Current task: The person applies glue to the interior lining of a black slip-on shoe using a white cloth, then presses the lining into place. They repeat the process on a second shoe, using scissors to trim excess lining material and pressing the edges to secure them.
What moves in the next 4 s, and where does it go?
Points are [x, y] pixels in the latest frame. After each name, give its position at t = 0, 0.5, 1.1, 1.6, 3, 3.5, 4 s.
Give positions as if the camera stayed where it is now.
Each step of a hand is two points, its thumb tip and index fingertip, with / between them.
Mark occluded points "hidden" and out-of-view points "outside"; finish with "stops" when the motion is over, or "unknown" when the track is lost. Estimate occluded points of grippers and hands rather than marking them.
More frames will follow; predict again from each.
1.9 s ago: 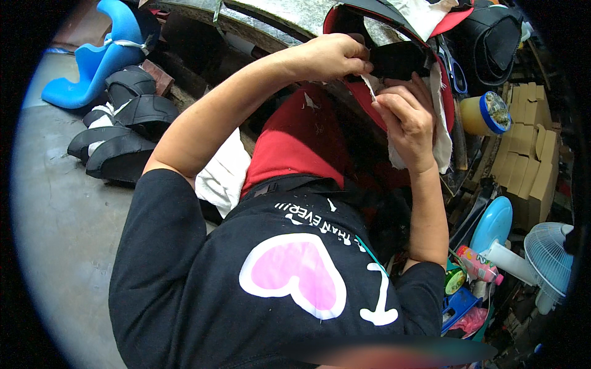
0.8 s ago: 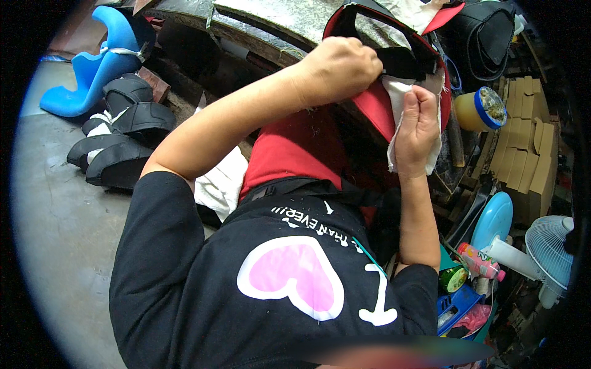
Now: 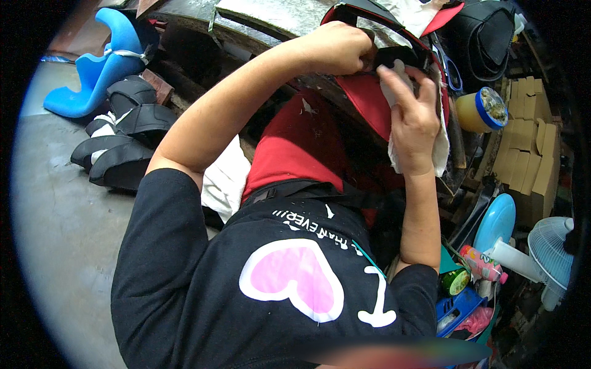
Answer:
left hand: [363, 66]/[361, 63] [361, 66]/[360, 61] [351, 62]/[350, 57] [357, 67]/[360, 57] [376, 64]/[376, 56] [362, 68]/[360, 60] [351, 63]/[365, 52]
right hand: [394, 97]/[389, 75] [385, 98]/[373, 79] [385, 97]/[366, 76] [396, 92]/[395, 69] [387, 111]/[385, 93] [383, 109]/[379, 93] [368, 109]/[359, 88]

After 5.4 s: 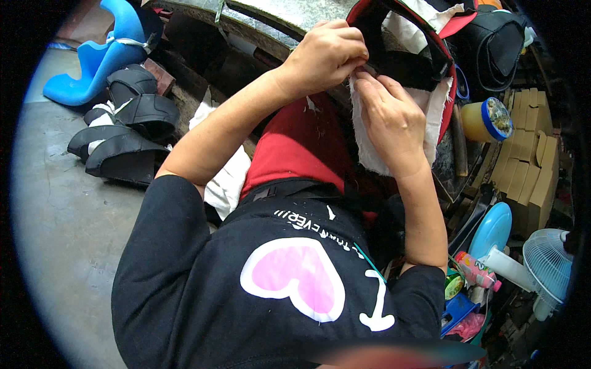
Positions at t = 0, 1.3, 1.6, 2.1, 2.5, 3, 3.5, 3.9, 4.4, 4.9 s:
black and red shoe upper with white lining: [404, 76] [403, 81] [414, 75] [397, 84] [407, 65] [407, 65] [400, 79] [404, 63] stops
left hand: [356, 63]/[359, 57] [391, 78]/[410, 68] [404, 85]/[418, 67] [453, 106]/[462, 90] [502, 133]/[500, 92] [501, 143]/[508, 101] [368, 60]/[380, 59] [389, 80]/[383, 62] [377, 67]/[378, 57] [381, 65]/[376, 55]
right hand: [367, 95]/[360, 84] [443, 87]/[462, 69] [455, 89]/[472, 70] [498, 189]/[504, 174] [508, 165]/[507, 147] [503, 161]/[500, 140] [446, 99]/[477, 66] [475, 71]/[497, 39] [415, 102]/[418, 68] [406, 91]/[408, 65]

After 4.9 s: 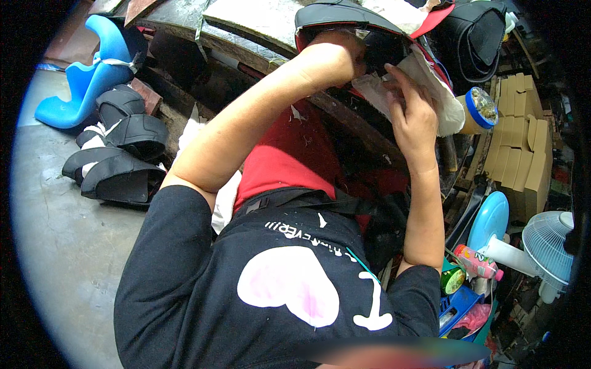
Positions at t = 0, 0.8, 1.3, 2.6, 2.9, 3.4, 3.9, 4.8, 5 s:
black and red shoe upper with white lining: [383, 63] [385, 64] [377, 64] [369, 82] [347, 79] [342, 80] [346, 81] [345, 82] [346, 88]
left hand: [362, 68]/[356, 59] [356, 62]/[359, 51] [358, 55]/[364, 51] [388, 77]/[403, 50] [367, 80]/[389, 52] [366, 82]/[388, 51] [373, 68]/[374, 60] [376, 68]/[379, 58] [372, 83]/[378, 62]
right hand: [388, 92]/[387, 66] [351, 101]/[362, 82] [386, 98]/[403, 64] [407, 76]/[438, 48] [395, 80]/[426, 48] [384, 68]/[395, 41] [423, 71]/[439, 58] [402, 80]/[419, 52] [403, 79]/[419, 52]

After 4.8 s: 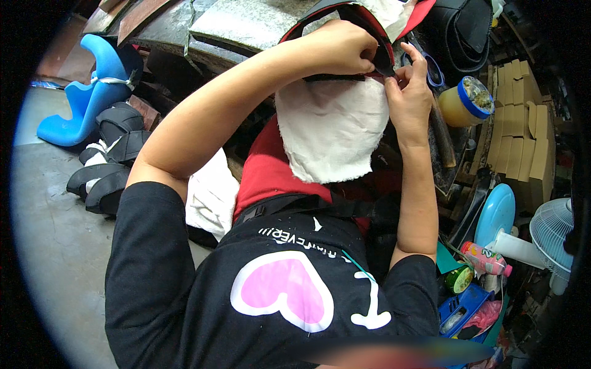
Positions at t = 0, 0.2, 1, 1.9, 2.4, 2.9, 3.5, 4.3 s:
black and red shoe upper with white lining: [334, 85] [336, 92] [341, 100] [345, 103] [346, 103] [339, 102] [340, 99] [343, 95]
left hand: [363, 68]/[366, 57] [360, 84]/[364, 61] [361, 96]/[367, 70] [365, 68]/[368, 63] [367, 72]/[367, 69] [358, 77]/[370, 74] [378, 79]/[381, 71] [372, 104]/[380, 86]
right hand: [391, 77]/[405, 47] [392, 76]/[405, 47] [396, 76]/[409, 49] [394, 76]/[406, 50] [392, 75]/[404, 51] [393, 74]/[404, 52] [412, 68]/[424, 51] [401, 70]/[419, 52]

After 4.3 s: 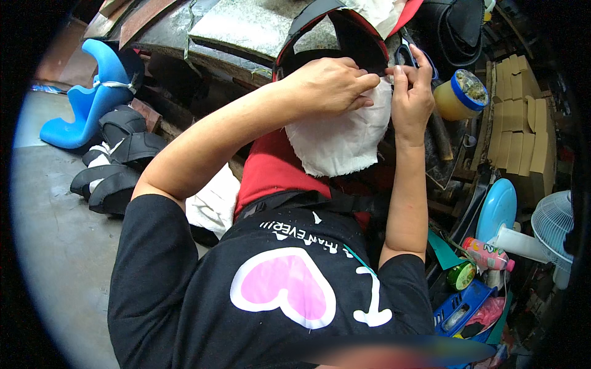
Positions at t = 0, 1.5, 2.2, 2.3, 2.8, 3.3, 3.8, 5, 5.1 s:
black and red shoe upper with white lining: [338, 92] [337, 90] [337, 89] [337, 89] [332, 85] [367, 54] [367, 53] outside outside
left hand: [367, 100]/[374, 82] [358, 99]/[362, 80] [360, 104]/[358, 89] [361, 105]/[360, 90] [359, 47]/[364, 39] [337, 56]/[341, 43] [332, 56]/[337, 45] outside outside
right hand: [394, 66]/[411, 47] [462, 96]/[476, 90] [364, 101]/[398, 56] [372, 97]/[406, 58] [395, 80]/[428, 48] [414, 32]/outside [379, 75]/[380, 50] [401, 92]/[424, 54] [419, 93]/[441, 61]

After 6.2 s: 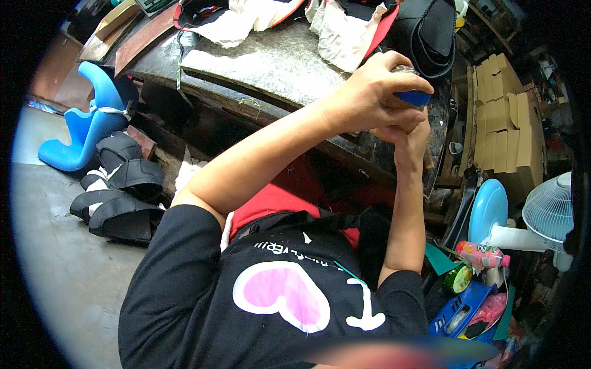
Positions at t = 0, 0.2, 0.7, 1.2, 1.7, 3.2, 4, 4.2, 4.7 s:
black and red shoe upper with white lining: [360, 20] [360, 20] [360, 20] [360, 20] [360, 20] [360, 20] [354, 16] [353, 17] [384, 21]
glue jar with blue lid: [406, 101] [393, 106] [370, 130] [339, 97] [311, 63] [164, 31] stops
blue-handled scissors: [385, 73] [385, 73] [385, 73] [385, 73] [385, 73] [402, 72] [417, 83] [417, 83] hidden
left hand: [418, 122]/[431, 90] [417, 97]/[412, 64] [393, 111]/[409, 104] [361, 76]/[369, 64] [323, 86]/[293, 29] [342, 40]/[330, 4] [332, 33]/[318, 8] [332, 33]/[322, 10] [338, 39]/[335, 17]
right hand: [378, 121]/[404, 90] [370, 121]/[399, 89] [378, 148]/[363, 94] [330, 115]/[351, 80] [305, 96]/[329, 46] [396, 83]/[417, 56] [373, 39]/[404, 22] [362, 43]/[393, 23] [403, 47]/[431, 27]

